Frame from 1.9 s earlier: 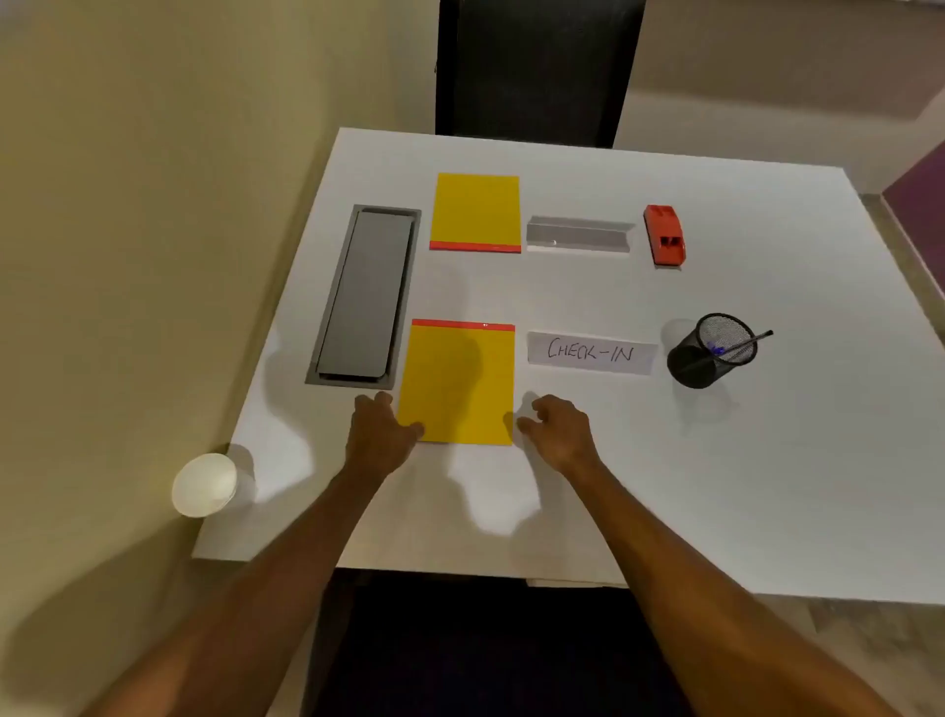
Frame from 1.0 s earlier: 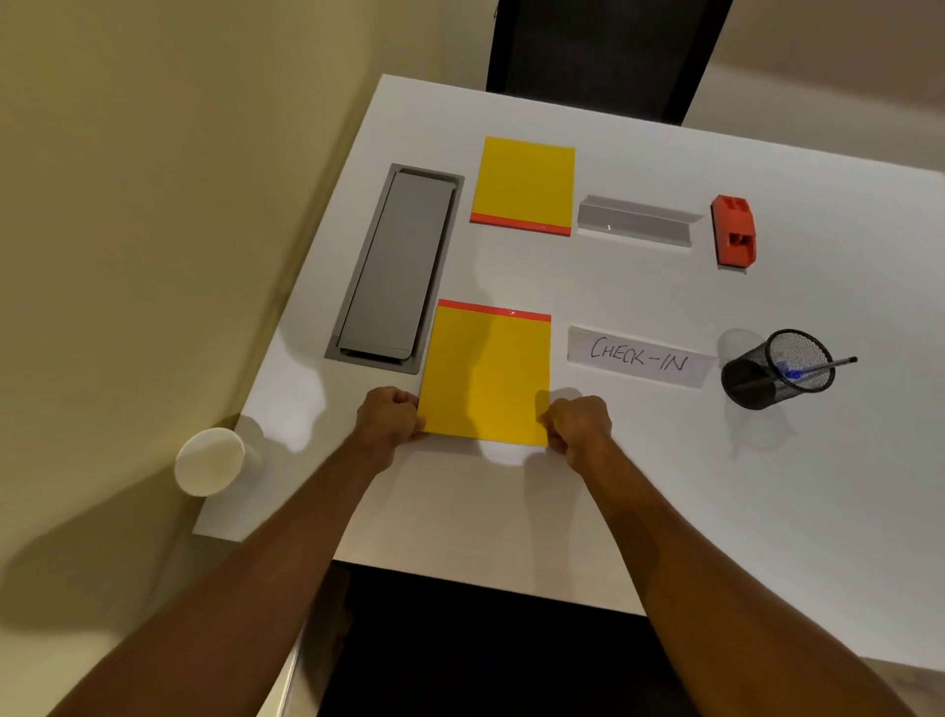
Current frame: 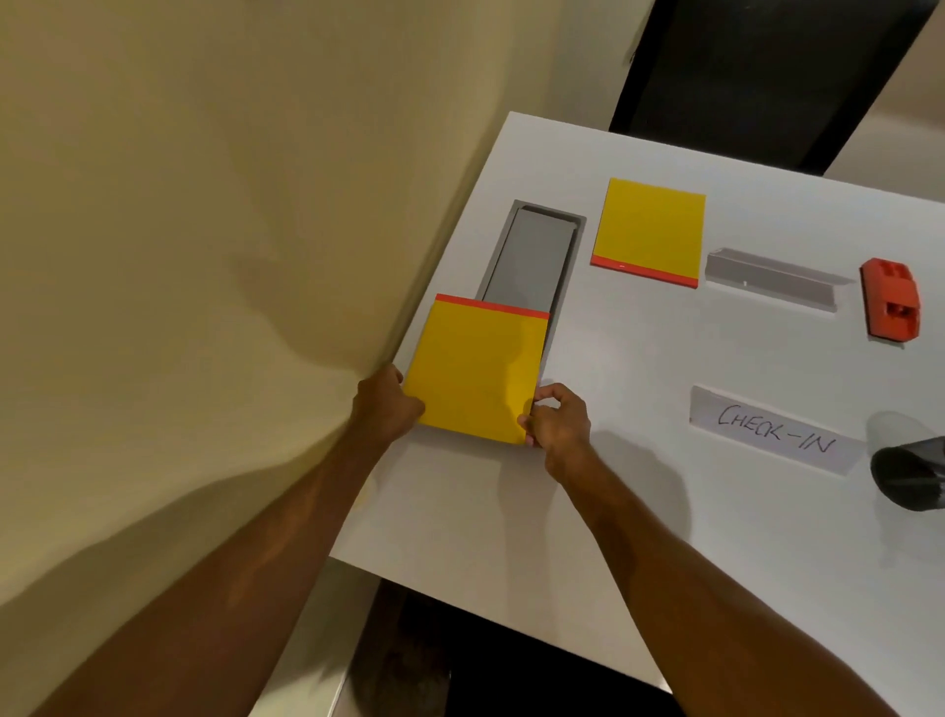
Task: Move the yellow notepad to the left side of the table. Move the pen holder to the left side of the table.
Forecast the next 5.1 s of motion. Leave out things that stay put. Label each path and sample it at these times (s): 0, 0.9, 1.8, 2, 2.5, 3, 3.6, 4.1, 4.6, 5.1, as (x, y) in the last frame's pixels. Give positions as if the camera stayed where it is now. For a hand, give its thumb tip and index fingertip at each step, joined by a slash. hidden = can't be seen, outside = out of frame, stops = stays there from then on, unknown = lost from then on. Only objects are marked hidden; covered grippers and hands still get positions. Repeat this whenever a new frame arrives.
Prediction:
black mesh pen holder: (912, 473) (912, 473) (912, 473) (912, 473) (912, 473) (912, 473) outside outside (765, 430) (561, 342)
left hand: (421, 407)/(401, 382) (450, 429)/(423, 365) (573, 433)/(542, 370) (665, 458)/(635, 383) (790, 542)/(767, 466) (811, 560)/(790, 492) (832, 565)/(803, 492) outside/(930, 446) (860, 504)/(767, 423) (611, 387)/(551, 344)
right hand: (535, 415)/(530, 397) (508, 413)/(510, 409) (639, 434)/(652, 417) (733, 474)/(743, 457) (910, 557)/outside (925, 499)/outside (940, 485)/outside outside (799, 505)/(810, 418) (627, 408)/(637, 371)

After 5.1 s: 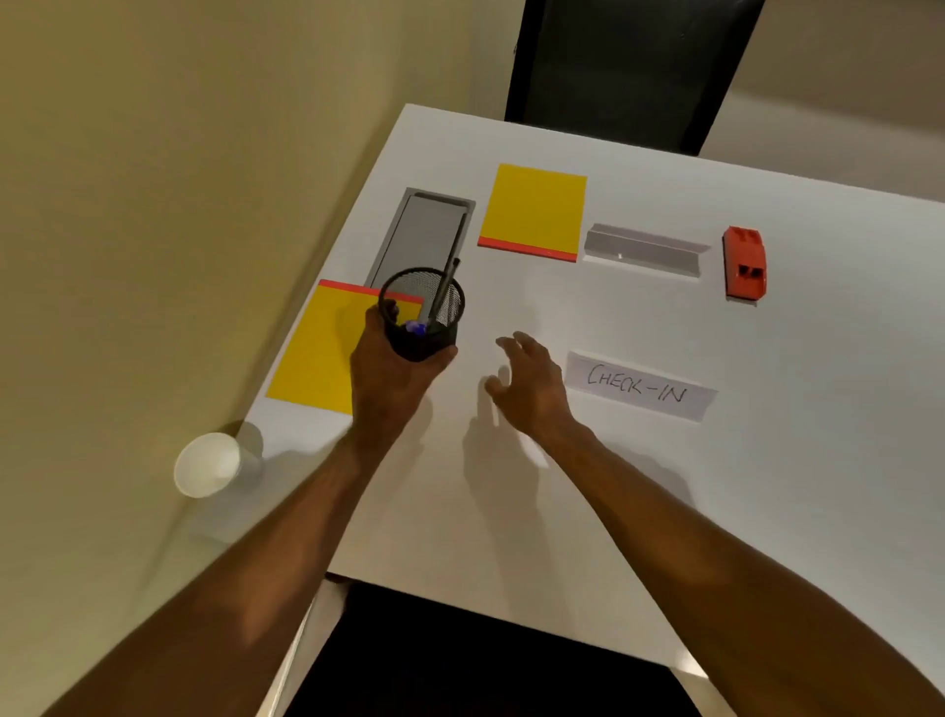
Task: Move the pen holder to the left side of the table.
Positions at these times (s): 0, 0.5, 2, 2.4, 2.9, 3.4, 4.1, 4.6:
black mesh pen holder: (421, 313) (360, 271) (336, 236) stops
left hand: (455, 349)/(402, 314) (393, 296)/(346, 264) (362, 263)/(308, 246) (371, 332)/(322, 292) (480, 450)/(464, 370) outside unknown
right hand: (490, 372)/(502, 338) (445, 348)/(467, 312) (446, 349)/(469, 312) (451, 355)/(474, 323) (536, 480)/(560, 425) outside unknown

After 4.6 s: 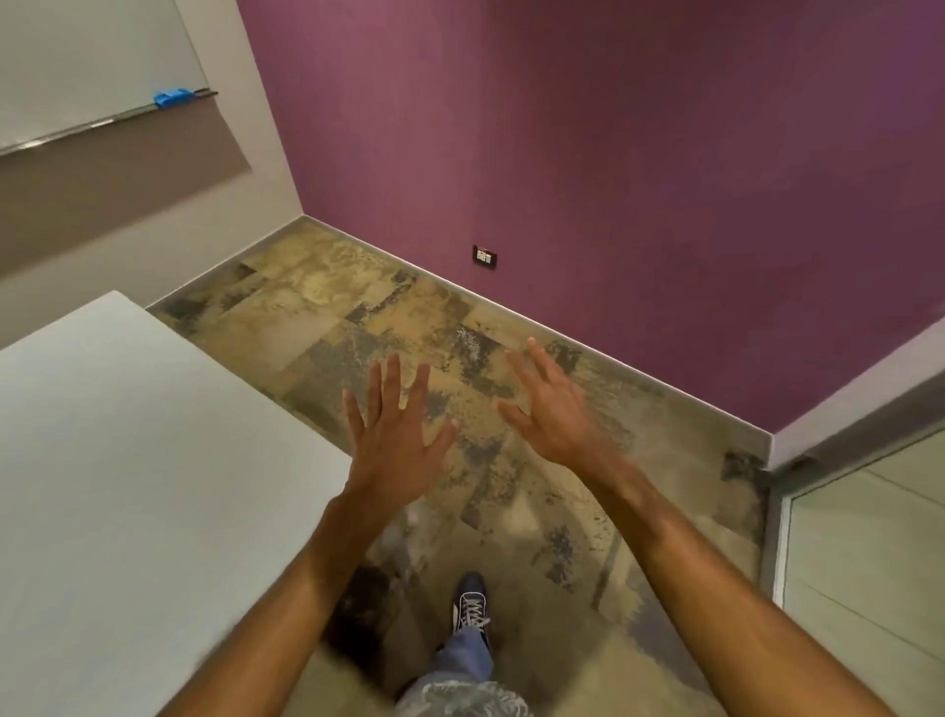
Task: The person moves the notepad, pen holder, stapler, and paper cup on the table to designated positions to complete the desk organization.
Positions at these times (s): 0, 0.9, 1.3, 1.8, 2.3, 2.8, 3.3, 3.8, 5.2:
left hand: (453, 417)/(423, 361) (404, 205)/(366, 186) (355, 165)/(312, 154) (249, 126)/(206, 109) (151, 116)/(104, 103) (69, 96)/(21, 88) outside outside outside
right hand: (501, 399)/(514, 347) (422, 205)/(415, 182) (366, 166)/(352, 144) (263, 132)/(247, 113) (166, 116)/(140, 99) (88, 98)/(55, 90) outside outside outside

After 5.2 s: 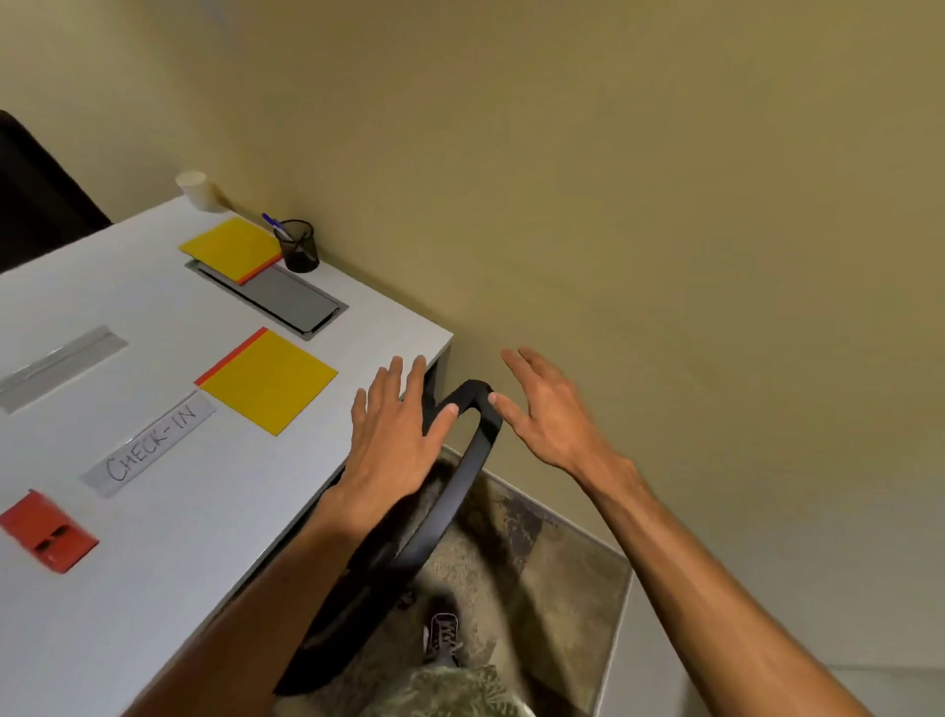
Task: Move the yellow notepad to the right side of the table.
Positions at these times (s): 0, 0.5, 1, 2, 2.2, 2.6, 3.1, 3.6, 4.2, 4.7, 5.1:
yellow notepad with red binding: (267, 380) (267, 380) (267, 380) (270, 376) (270, 377) (287, 361) (377, 334) stops
left hand: (448, 401)/(413, 353) (377, 342)/(337, 321) (331, 343)/(287, 333) (265, 409)/(260, 411) (262, 419)/(262, 408) (279, 411)/(273, 397) (377, 372)/(368, 368) (380, 366)/(380, 364) (372, 357)/(371, 355) (349, 337)/(324, 345) (294, 358)/(247, 369)
right hand: (496, 393)/(510, 349) (412, 321)/(407, 293) (360, 327)/(347, 319) (316, 365)/(323, 364) (317, 367)/(324, 366) (335, 347)/(327, 338) (418, 322)/(410, 320) (423, 322)/(420, 321) (415, 317)/(416, 312) (389, 314)/(383, 308) (344, 330)/(328, 317)

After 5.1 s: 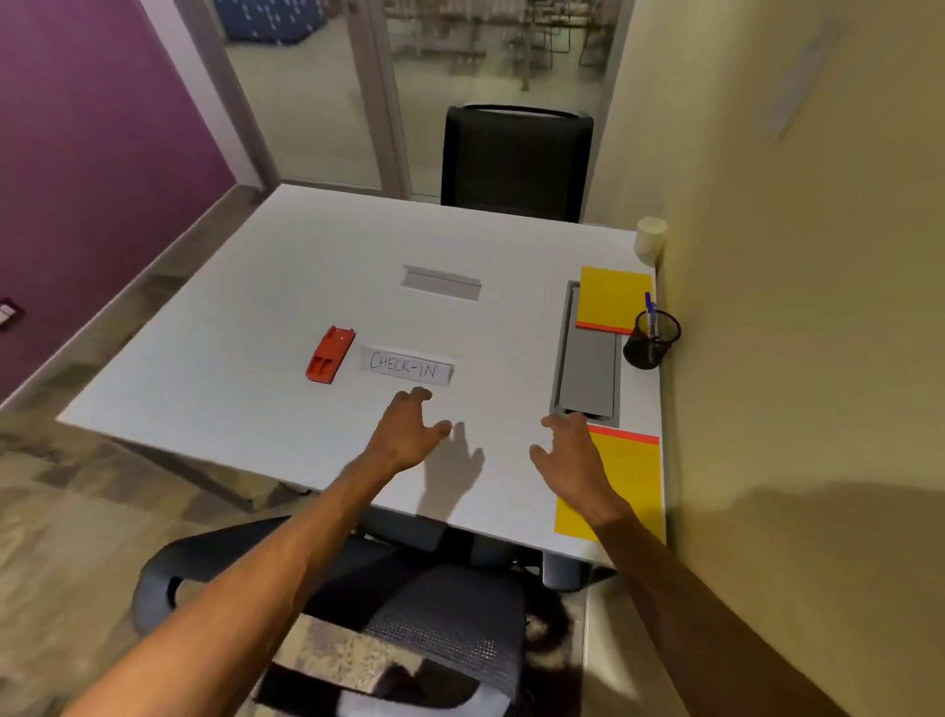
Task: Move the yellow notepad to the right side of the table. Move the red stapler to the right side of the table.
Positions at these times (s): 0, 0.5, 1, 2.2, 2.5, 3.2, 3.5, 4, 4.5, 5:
red stapler: (331, 355) (331, 355) (331, 355) (314, 357) (375, 363) (611, 395) (639, 394) (636, 392) (632, 384) (628, 384)
left hand: (450, 424)/(428, 393) (339, 397)/(320, 371) (314, 391)/(291, 360) (319, 374)/(304, 372) (370, 392)/(351, 370) (534, 430)/(527, 395) (543, 427)/(528, 392) (543, 430)/(528, 393) (544, 429)/(529, 393) (491, 408)/(482, 369)
right hand: (530, 448)/(542, 423) (416, 422)/(437, 408) (344, 413)/(361, 380) (343, 414)/(367, 385) (380, 362)/(393, 367) (599, 390)/(630, 391) (624, 388)/(655, 383) (623, 390)/(655, 385) (622, 384)/(655, 371) (525, 413)/(543, 392)

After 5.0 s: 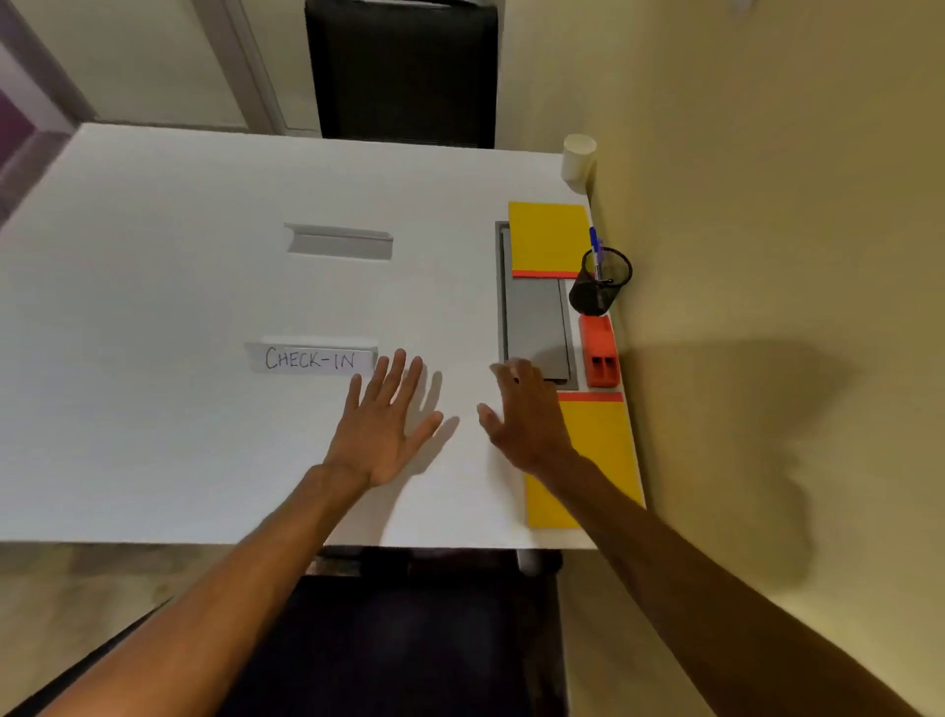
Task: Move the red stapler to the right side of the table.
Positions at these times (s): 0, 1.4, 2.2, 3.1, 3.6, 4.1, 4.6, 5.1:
left hand: (437, 412)/(415, 359) outside outside outside outside outside outside outside
right hand: (480, 405)/(497, 373) outside outside outside outside outside outside outside

